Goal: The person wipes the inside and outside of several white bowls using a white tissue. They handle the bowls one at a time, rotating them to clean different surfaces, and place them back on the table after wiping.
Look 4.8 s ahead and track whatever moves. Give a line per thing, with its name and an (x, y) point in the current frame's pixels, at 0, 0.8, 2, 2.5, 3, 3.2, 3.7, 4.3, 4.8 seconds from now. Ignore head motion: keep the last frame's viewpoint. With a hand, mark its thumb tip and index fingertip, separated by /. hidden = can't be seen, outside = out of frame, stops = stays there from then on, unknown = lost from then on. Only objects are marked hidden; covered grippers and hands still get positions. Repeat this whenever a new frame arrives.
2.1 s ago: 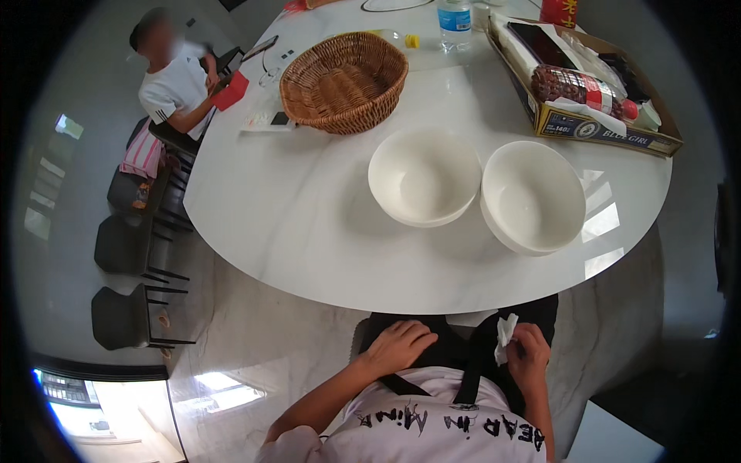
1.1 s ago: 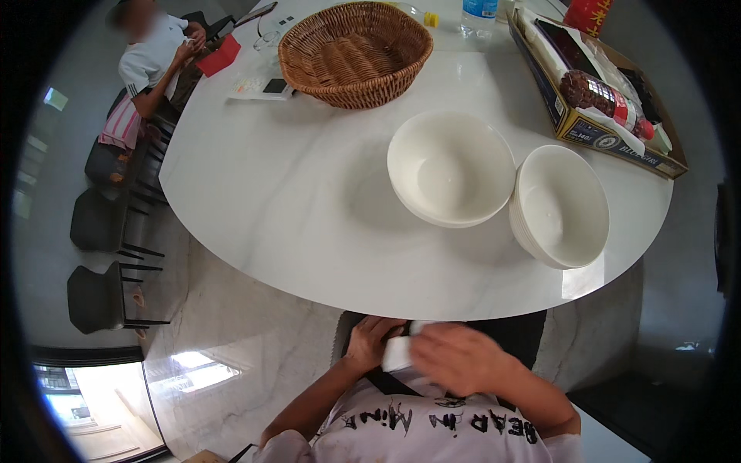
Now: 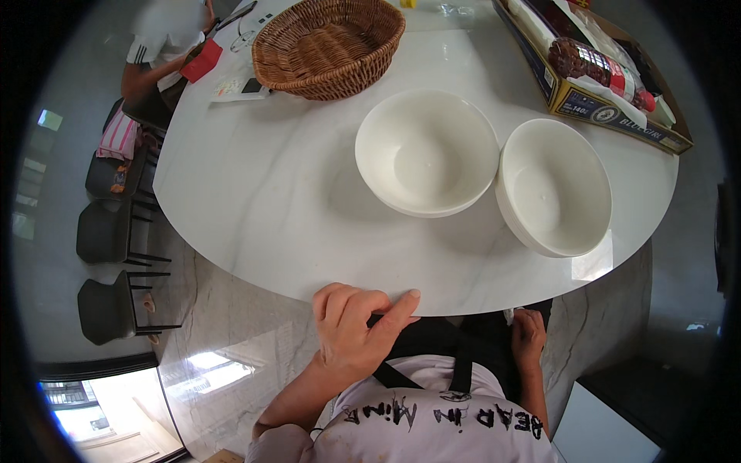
white tissue: hidden hidden hidden (370, 231) (184, 255) (170, 271) (341, 148) (171, 242) (177, 206)
left hand: (413, 314)/(410, 300) (411, 321)/(403, 302) (317, 279)/(325, 267) (346, 239)/(349, 231) (175, 258)/(175, 256) (161, 269)/(160, 268) (322, 157)/(329, 149) (177, 249)/(169, 241) (174, 220)/(175, 216)

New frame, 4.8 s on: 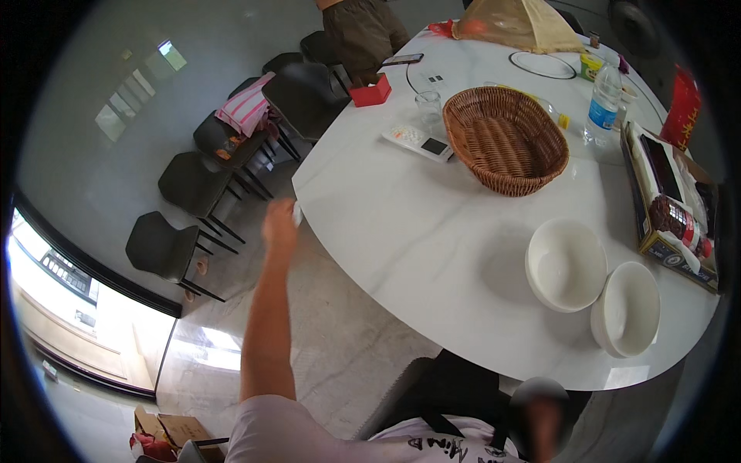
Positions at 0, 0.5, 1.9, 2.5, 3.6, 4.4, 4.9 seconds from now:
white tissue: (296, 214) hidden (299, 245) (501, 391) (503, 379) (513, 389) (512, 393)
left hand: (288, 225)/(290, 222) (304, 356)/(302, 357) (299, 250)/(301, 245) (500, 380)/(503, 374) (483, 366)/(485, 355) (493, 396)/(495, 389) (548, 322)/(552, 311)
right hand: (533, 401)/(530, 401) (531, 401)/(533, 397) (527, 399)/(530, 396) (504, 400)/(514, 384) (531, 396)/(536, 390) (524, 395)/(527, 385) (523, 398)/(527, 389)

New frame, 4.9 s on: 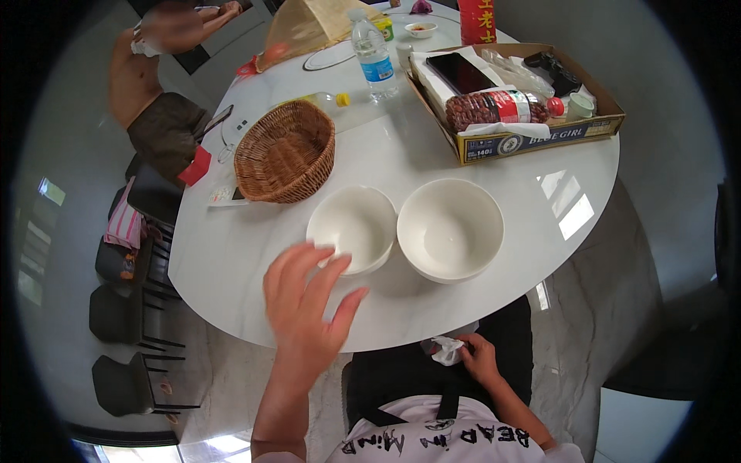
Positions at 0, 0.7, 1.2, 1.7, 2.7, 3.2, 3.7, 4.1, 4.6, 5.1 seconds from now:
white tissue: (447, 350) (445, 347) (451, 350) (448, 350) (422, 339) (428, 341) (468, 378) (477, 343) (500, 344) (501, 359)
white bowl: (450, 228) (450, 228) (448, 229) (444, 223) (452, 325) (422, 379) (463, 400) (462, 379) (457, 384) (448, 365)
left hand: (360, 289)/(348, 280) (389, 334)/(382, 303) (434, 278)/(442, 269) (418, 279)/(438, 272) (425, 387)/(419, 366) (420, 397)/(422, 384) (429, 433)/(433, 417) (421, 393)/(430, 378) (409, 399)/(422, 384) (391, 369)/(415, 347)
right hand: (461, 349)/(460, 339) (461, 347)/(460, 338) (464, 351)/(462, 342) (462, 349)/(460, 340) (440, 391)/(434, 372) (453, 397)/(445, 358) (480, 378)/(473, 371) (506, 351)/(492, 339) (503, 342)/(481, 349) (498, 330)/(474, 347)

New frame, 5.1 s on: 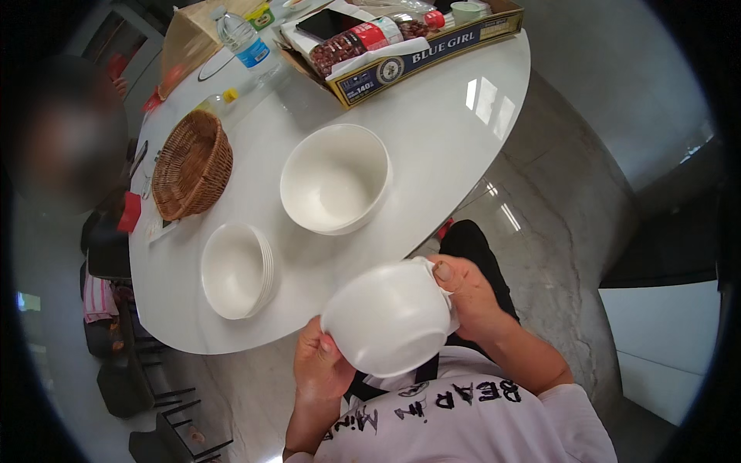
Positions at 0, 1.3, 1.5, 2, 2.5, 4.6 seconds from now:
white tissue: (446, 295) (469, 270) (434, 302) (411, 386) (379, 347) (433, 341)
white bowl: (387, 318) (389, 324) (408, 348) (389, 331) (400, 347) (399, 356)
left hand: (323, 339)/(346, 308) (332, 349)/(350, 325) (352, 368)/(368, 328) (333, 370)/(376, 309) (343, 365)/(397, 316) (374, 413)/(389, 300)
right hand: (429, 264)/(411, 291) (481, 284)/(468, 266) (455, 303)/(438, 300) (432, 397)/(422, 371) (431, 375)/(404, 353) (426, 314)/(431, 301)

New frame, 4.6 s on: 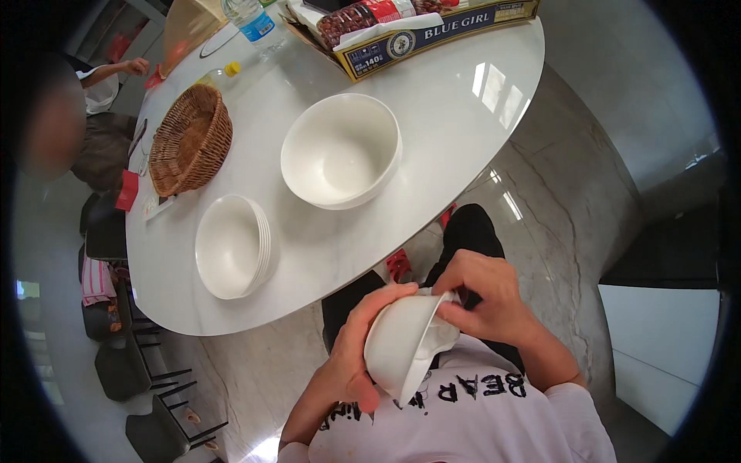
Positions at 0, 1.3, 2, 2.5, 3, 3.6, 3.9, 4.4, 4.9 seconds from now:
white tissue: (440, 330) hidden (419, 306) (432, 295) (430, 319) (429, 342) (410, 328) (388, 353) (385, 367)
white bowl: (405, 345) (397, 334) (401, 340) (404, 340) (415, 337) (366, 322) (379, 327) (396, 330) (368, 318)
left hand: (378, 406)/(395, 284) (347, 382)/(390, 277) (372, 369)/(388, 286) (389, 396)/(397, 285) (384, 414)/(369, 281) (347, 381)/(344, 271) (338, 368)/(370, 275) (357, 375)/(383, 278) (331, 382)/(331, 275)
right hand: (434, 300)/(441, 287) (387, 346)/(381, 331) (421, 297)/(415, 278) (431, 295)/(430, 281) (428, 317)/(416, 304) (431, 334)/(429, 321) (432, 340)/(425, 319) (407, 347)/(389, 328) (413, 365)/(391, 357)

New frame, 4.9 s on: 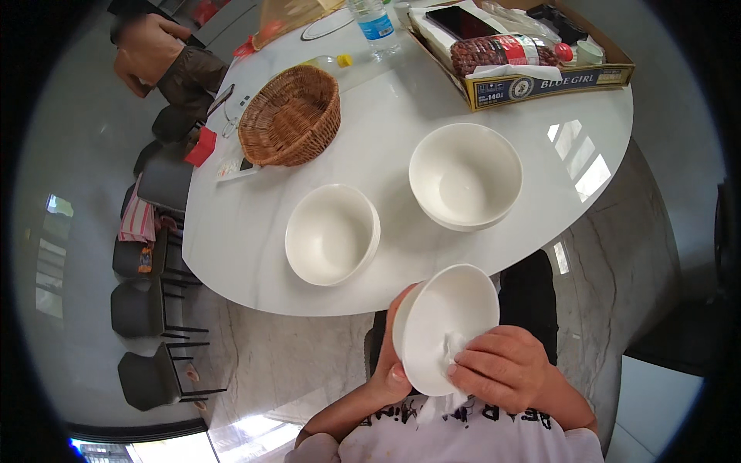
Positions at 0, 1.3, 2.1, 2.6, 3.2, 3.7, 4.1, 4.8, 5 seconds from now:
white tissue: (449, 376) (490, 334) (465, 348) (471, 343) (561, 283) (519, 311) (542, 328) (542, 329) (517, 334)
white bowl: (447, 329) (327, 231) stops
white bowl: (465, 175) (465, 175) (467, 171) (505, 163) (491, 337) (492, 328) (491, 341) (498, 334) (496, 345)
left hand: (406, 379)/(415, 283) (313, 276)/(311, 258) (453, 227)/(462, 211) (499, 214)/(494, 203) (442, 335)/(443, 337) (462, 326)/(463, 322) (448, 334)/(455, 332) (438, 317)/(456, 319) (465, 332)/(472, 333)
right hand: (473, 379)/(460, 368) (499, 332)/(494, 320) (475, 344)/(471, 334) (479, 342)/(476, 331) (552, 300)/(565, 268) (518, 322)/(515, 304) (527, 327)/(529, 316) (531, 324)/(531, 314) (514, 336)/(517, 323)

